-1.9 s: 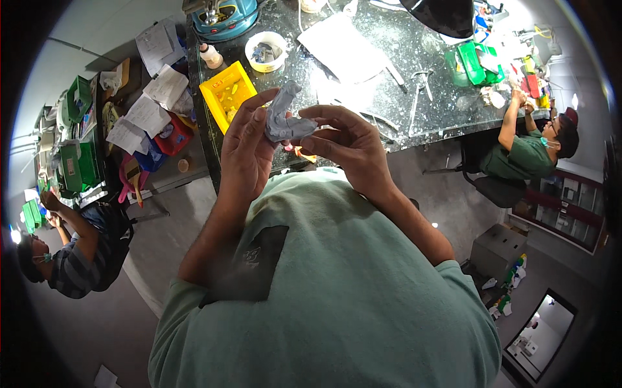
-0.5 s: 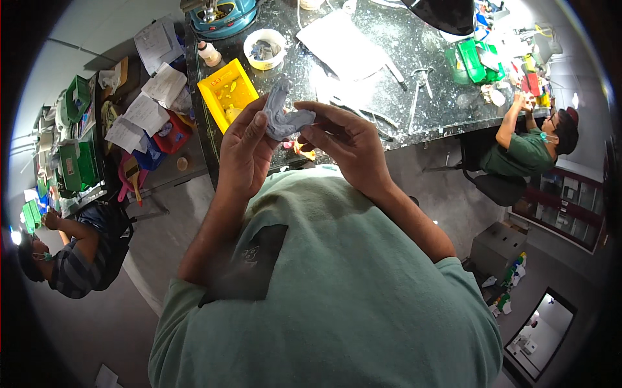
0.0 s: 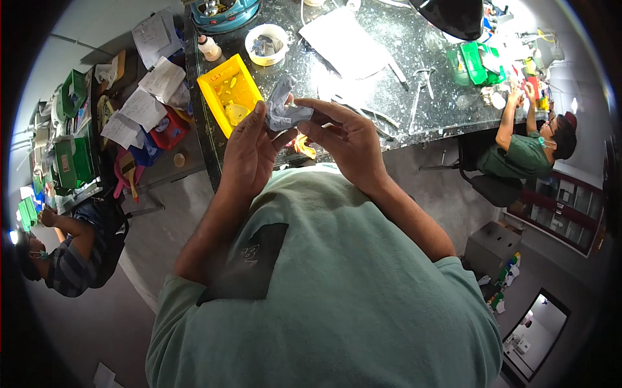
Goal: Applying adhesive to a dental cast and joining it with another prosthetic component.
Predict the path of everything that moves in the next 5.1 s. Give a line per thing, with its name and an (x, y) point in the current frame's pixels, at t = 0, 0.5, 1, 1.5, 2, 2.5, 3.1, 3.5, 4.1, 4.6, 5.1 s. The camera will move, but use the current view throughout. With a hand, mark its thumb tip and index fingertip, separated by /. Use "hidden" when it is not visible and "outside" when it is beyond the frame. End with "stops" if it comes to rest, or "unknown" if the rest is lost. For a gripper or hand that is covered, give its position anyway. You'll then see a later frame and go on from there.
large grey dental cast section: (277, 105) (273, 102) (273, 105) (294, 146) (348, 132) (372, 137) (337, 148) (354, 141) (329, 141) (322, 139) (314, 139)
small grey dental cast fragment: (301, 114) (271, 124) (268, 129) (285, 168) (268, 153) (276, 159) (279, 149) (298, 142) (304, 140) (303, 140) (293, 133)
blue-grey horseshoe dental cast: (276, 127) (257, 111) (256, 110) (303, 158) (341, 121) (344, 119) (344, 119) (344, 119) (344, 119) hidden hidden
left hand: (254, 105)/(277, 97) (251, 94)/(289, 84) (251, 91)/(285, 98) (283, 122)/(297, 137) (273, 161)/(280, 148) (278, 167)/(288, 142) (284, 152)/(290, 136) (299, 145)/(300, 135) (306, 145)/(307, 133) (304, 144)/(302, 133) (296, 136)/(295, 125)
right hand: (305, 131)/(299, 104) (277, 142)/(286, 121) (294, 148)/(295, 110) (307, 148)/(303, 134) (354, 130)/(355, 127) (374, 140)/(374, 134) (339, 147)/(337, 143) (363, 146)/(356, 130) (339, 144)/(327, 129) (332, 145)/(327, 129) (325, 147)/(321, 126)

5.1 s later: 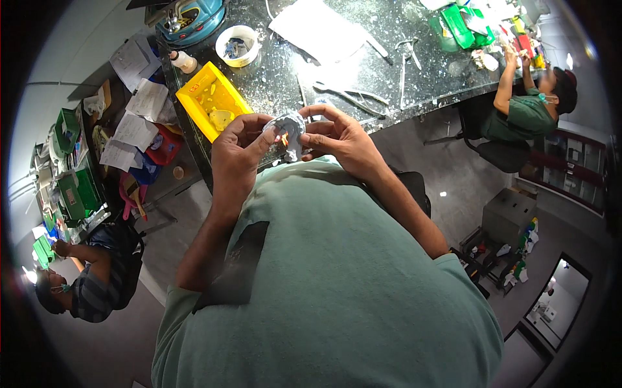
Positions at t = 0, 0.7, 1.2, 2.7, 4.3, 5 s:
large grey dental cast section: (294, 131) (288, 127) (288, 127) (263, 135) (267, 117) (241, 81)
small grey dental cast fragment: (271, 128) (267, 124) (272, 123) (245, 142) (245, 136) (244, 109)
blue-grey horseshoe dental cast: hidden hidden hidden (309, 111) (317, 99) (220, 97)
left hand: (274, 131)/(272, 120) (270, 124)/(268, 115) (263, 119)/(268, 111) (231, 126)/(258, 117) (207, 121)/(253, 94) (190, 97)/(231, 62)
right hand: (306, 136)/(300, 116) (301, 123)/(288, 118) (296, 122)/(286, 116) (311, 98)/(305, 100) (324, 87)/(308, 83) (262, 133)/(269, 84)

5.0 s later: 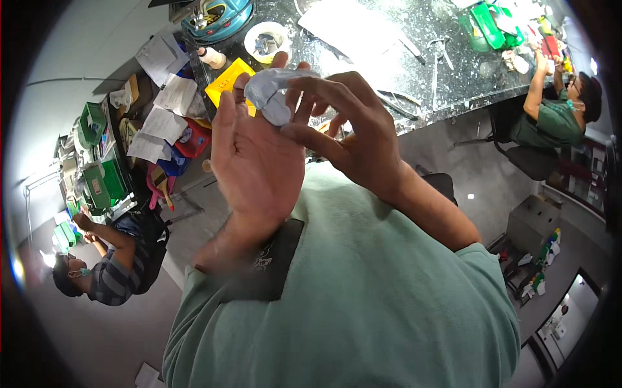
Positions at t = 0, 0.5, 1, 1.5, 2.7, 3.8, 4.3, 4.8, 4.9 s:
large grey dental cast section: (274, 81) (286, 81) (294, 74) (296, 77) (299, 79) (300, 78) (310, 88) stops
small grey dental cast fragment: (277, 111) (291, 114) (332, 92) (342, 99) (340, 101) (335, 101) (337, 98) (337, 105) (338, 104)
blue-grey horseshoe dental cast: (253, 97) hidden hidden hidden hidden (297, 111) (304, 112) (305, 115) (308, 116)
left hand: (221, 97)/(263, 62) (240, 99)/(269, 62) (283, 111)/(290, 75) (283, 122)/(286, 81) (279, 116)/(284, 84) (269, 111)/(280, 84) (273, 102)/(295, 79) (280, 106)/(291, 77) (280, 105)/(293, 78)
right hand: (295, 135)/(303, 86) (300, 136)/(296, 108) (337, 117)/(337, 81) (354, 118)/(355, 79) (346, 121)/(348, 79) (345, 121)/(342, 81) (345, 120)/(347, 76) (345, 125)/(346, 83) (344, 124)/(344, 82)

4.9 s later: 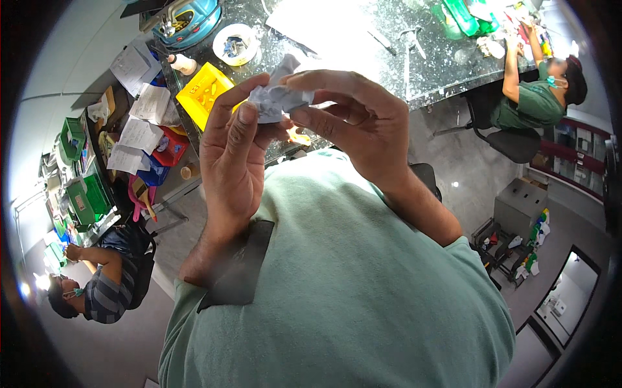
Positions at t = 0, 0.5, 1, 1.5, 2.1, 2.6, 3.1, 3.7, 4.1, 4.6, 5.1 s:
large grey dental cast section: (269, 87) (257, 78) (258, 78) (264, 79) (269, 81) (268, 82) (263, 81) (271, 82) (265, 82) (268, 81) (259, 83)
small grey dental cast fragment: (294, 98) (294, 95) (289, 100) (294, 95) (297, 95) (297, 98) (292, 105) (300, 104) (298, 103) (297, 106) (297, 113)
blue-grey horseshoe dental cast: (268, 113) (252, 105) (247, 107) (251, 106) (253, 104) (253, 108) (248, 111) (257, 110) (252, 107) (254, 107) (243, 115)
left hand: (238, 105)/(252, 77) (242, 110)/(238, 67) (264, 119)/(240, 67) (272, 117)/(246, 69) (268, 112)/(251, 70) (276, 119)/(253, 72) (275, 122)/(244, 68) (277, 124)/(256, 64) (268, 121)/(251, 65) (272, 123)/(246, 67) (276, 134)/(232, 67)
right hand: (303, 118)/(300, 75) (306, 116)/(300, 72) (302, 117)/(292, 77) (303, 117)/(297, 73) (304, 120)/(299, 77) (306, 121)/(297, 80) (299, 124)/(291, 83) (300, 130)/(307, 82) (303, 126)/(304, 80) (300, 128)/(300, 83) (299, 136)/(299, 90)

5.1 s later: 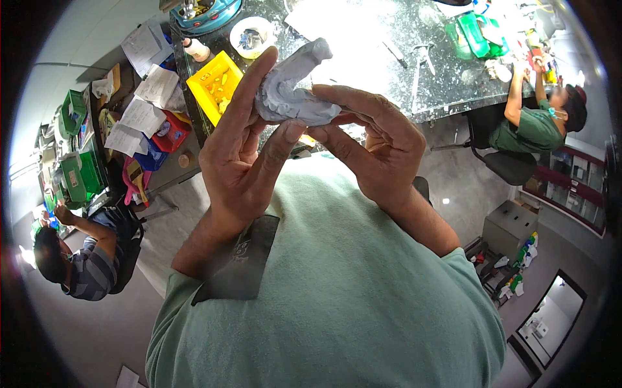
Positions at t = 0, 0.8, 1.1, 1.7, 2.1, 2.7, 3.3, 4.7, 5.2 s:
large grey dental cast section: (287, 76) (289, 85) (289, 84) (315, 103) (322, 114) (323, 108) (308, 96) (288, 99) (277, 100)
small grey dental cast fragment: (320, 111) (318, 99) (317, 98) (322, 134) (319, 159) (312, 149) (301, 124) (310, 119) (309, 114)
blue-grey horseshoe dental cast: (266, 105) (279, 90) (279, 89) (284, 111) (289, 121) (289, 111) (283, 88) (270, 94) (268, 92)
left hand: (297, 128)/(260, 56) (288, 115)/(278, 65) (286, 107)/(278, 63) (288, 132)/(298, 73) (270, 139)/(319, 79) (278, 129)/(329, 78) (252, 100)/(304, 61) (265, 115)/(282, 72) (263, 121)/(277, 72)
right hand: (318, 133)/(325, 88) (320, 118)/(322, 81) (318, 117)/(321, 83) (313, 153)/(325, 115) (308, 176)/(321, 142) (303, 165)/(314, 130) (297, 151)/(309, 114) (313, 136)/(318, 104) (310, 133)/(312, 97)

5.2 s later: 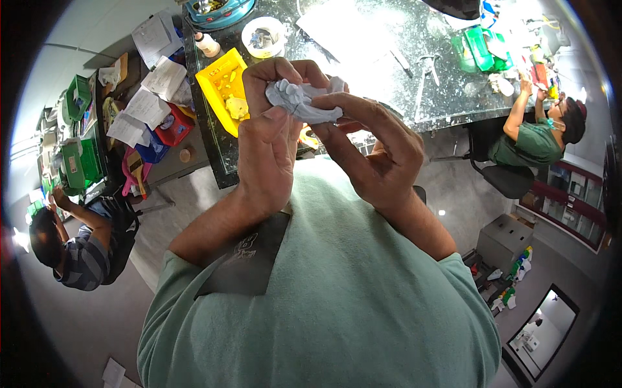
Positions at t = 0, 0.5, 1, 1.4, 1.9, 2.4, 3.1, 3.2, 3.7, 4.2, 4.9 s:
small grey dental cast fragment: (321, 113) (319, 118) (331, 95) (315, 99) (313, 97) (311, 96) (309, 97) (308, 97) (313, 98) stops
left hand: (277, 116)/(293, 71) (280, 118)/(296, 75) (303, 104)/(304, 68) (296, 114)/(295, 64) (303, 111)/(306, 82) (289, 120)/(297, 73) (292, 117)/(301, 76) (292, 116)/(300, 78) (315, 112)/(309, 75) (319, 121)/(315, 80) (314, 109)/(309, 82)
right hand: (320, 133)/(326, 97) (322, 133)/(327, 99) (338, 104)/(338, 106) (330, 102)/(321, 117) (321, 104)/(314, 108) (333, 95)/(311, 97) (327, 96)/(311, 102) (330, 94)/(313, 97) (329, 95)/(311, 97) (328, 100)/(312, 98) (328, 88)/(308, 101)

